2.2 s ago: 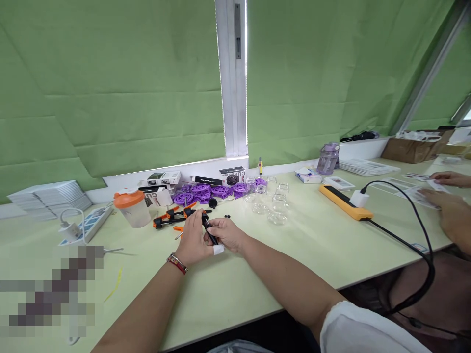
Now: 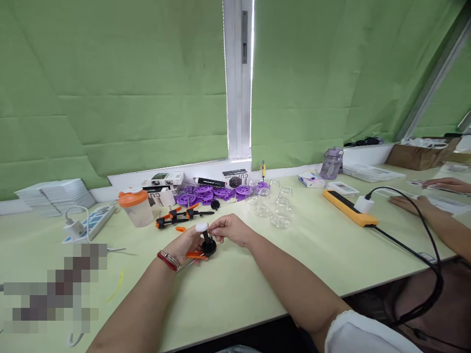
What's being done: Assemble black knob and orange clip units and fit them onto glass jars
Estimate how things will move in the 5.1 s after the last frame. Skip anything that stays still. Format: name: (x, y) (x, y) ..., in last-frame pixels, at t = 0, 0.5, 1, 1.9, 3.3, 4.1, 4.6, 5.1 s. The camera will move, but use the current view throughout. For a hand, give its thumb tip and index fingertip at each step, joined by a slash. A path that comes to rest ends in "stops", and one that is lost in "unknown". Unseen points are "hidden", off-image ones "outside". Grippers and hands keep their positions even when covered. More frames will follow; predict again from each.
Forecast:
right hand: (210, 233)/(208, 231) (209, 241)/(209, 236) (211, 247)/(212, 239) (209, 249)/(209, 236) (265, 350)/outside unknown

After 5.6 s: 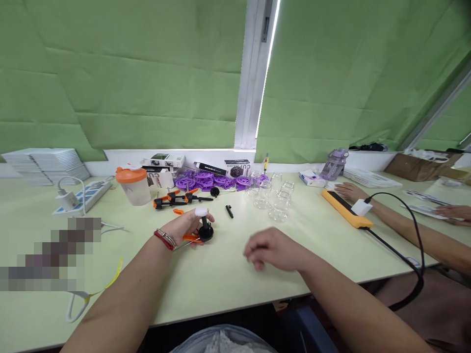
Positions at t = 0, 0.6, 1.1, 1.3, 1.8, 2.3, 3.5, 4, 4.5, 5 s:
right hand: (249, 260)/(246, 261) (211, 222)/(210, 220) (208, 227)/(208, 223) (207, 228)/(209, 224) (206, 230)/(209, 222) (206, 231)/(210, 222) (206, 232)/(210, 222) (207, 227)/(206, 222) stops

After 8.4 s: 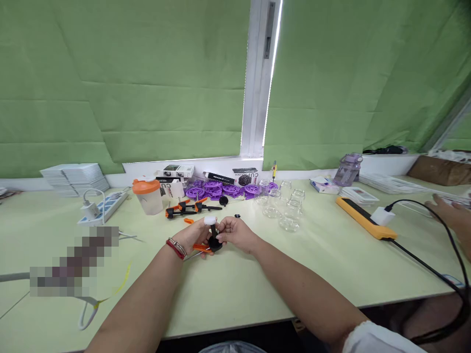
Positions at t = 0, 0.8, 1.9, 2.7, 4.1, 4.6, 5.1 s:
black knob unit with orange clip: (213, 241) (213, 242) (212, 241) (213, 241) (222, 221) (210, 203) (211, 204)
left hand: (217, 219)/(222, 233) (217, 219)/(222, 233) (216, 219)/(223, 231) (215, 218)/(222, 232) (235, 248)/(221, 203) (181, 212)/(170, 207) (183, 214)/(173, 208)
right hand: (216, 239)/(221, 230) (216, 239)/(221, 231) (216, 238)/(218, 233) (217, 238)/(218, 232) (217, 221)/(218, 230) (215, 207)/(216, 208) (218, 208)/(217, 209)

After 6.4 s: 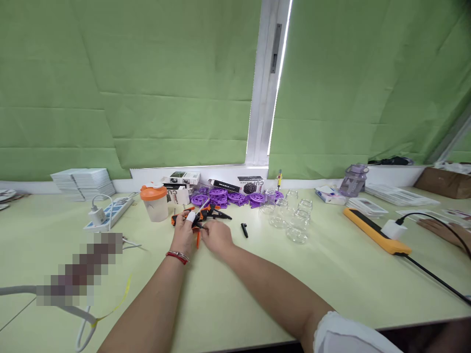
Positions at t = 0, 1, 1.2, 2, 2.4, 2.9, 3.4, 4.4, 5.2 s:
black plastic clip body: (196, 222) (185, 229) (194, 232) (210, 237) (208, 237) (208, 237) (208, 238) (218, 236) (199, 224)
orange lever with metal rod: (198, 236) (211, 212) (230, 215) (238, 221) (238, 220) (236, 223) (233, 225) (226, 227) (202, 215)
left hand: (195, 213)/(192, 213) (182, 213)/(183, 218) (196, 215)/(196, 220) (214, 220)/(214, 227) (214, 221)/(214, 226) (214, 221)/(214, 227) (214, 221)/(215, 227) (208, 215)/(225, 225) (193, 209)/(202, 214)
right hand: (203, 229)/(203, 231) (219, 222)/(219, 225) (236, 222)/(239, 223) (240, 230)/(242, 226) (239, 231)/(242, 227) (238, 233)/(241, 230) (236, 234)/(239, 231) (230, 239)/(227, 233) (213, 250)/(217, 247)

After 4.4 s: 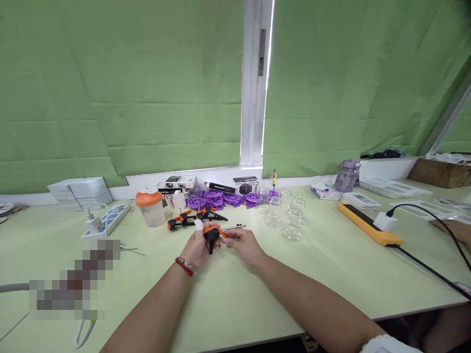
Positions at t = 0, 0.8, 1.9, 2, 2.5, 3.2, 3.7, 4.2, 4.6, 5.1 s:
black plastic clip body: (211, 238) (193, 227) (220, 243) (221, 244) (222, 247) (219, 244) (215, 239) (214, 241) (214, 238) (207, 234)
orange lever with metal rod: (217, 228) (195, 218) (229, 238) (230, 239) (231, 243) (230, 244) (214, 237) (217, 232) (219, 228) (210, 224)
thin metal pin: hidden (206, 246) (223, 227) (224, 226) (223, 229) hidden hidden hidden hidden hidden
left hand: (201, 218)/(219, 227) (186, 213)/(196, 217) (218, 224)/(227, 234) (219, 225)/(228, 235) (220, 226)/(229, 239) (217, 223)/(226, 236) (213, 222)/(222, 226) (215, 224)/(221, 232) (217, 227)/(217, 228) (208, 225)/(209, 226)
right hand: (223, 241)/(221, 235) (209, 252)/(213, 249) (226, 220)/(230, 219) (225, 221)/(227, 220) (224, 224)/(224, 223) (217, 233)/(217, 232) (218, 242)/(207, 238) (217, 241)/(209, 243) (224, 229)/(218, 228) (240, 231)/(240, 228)

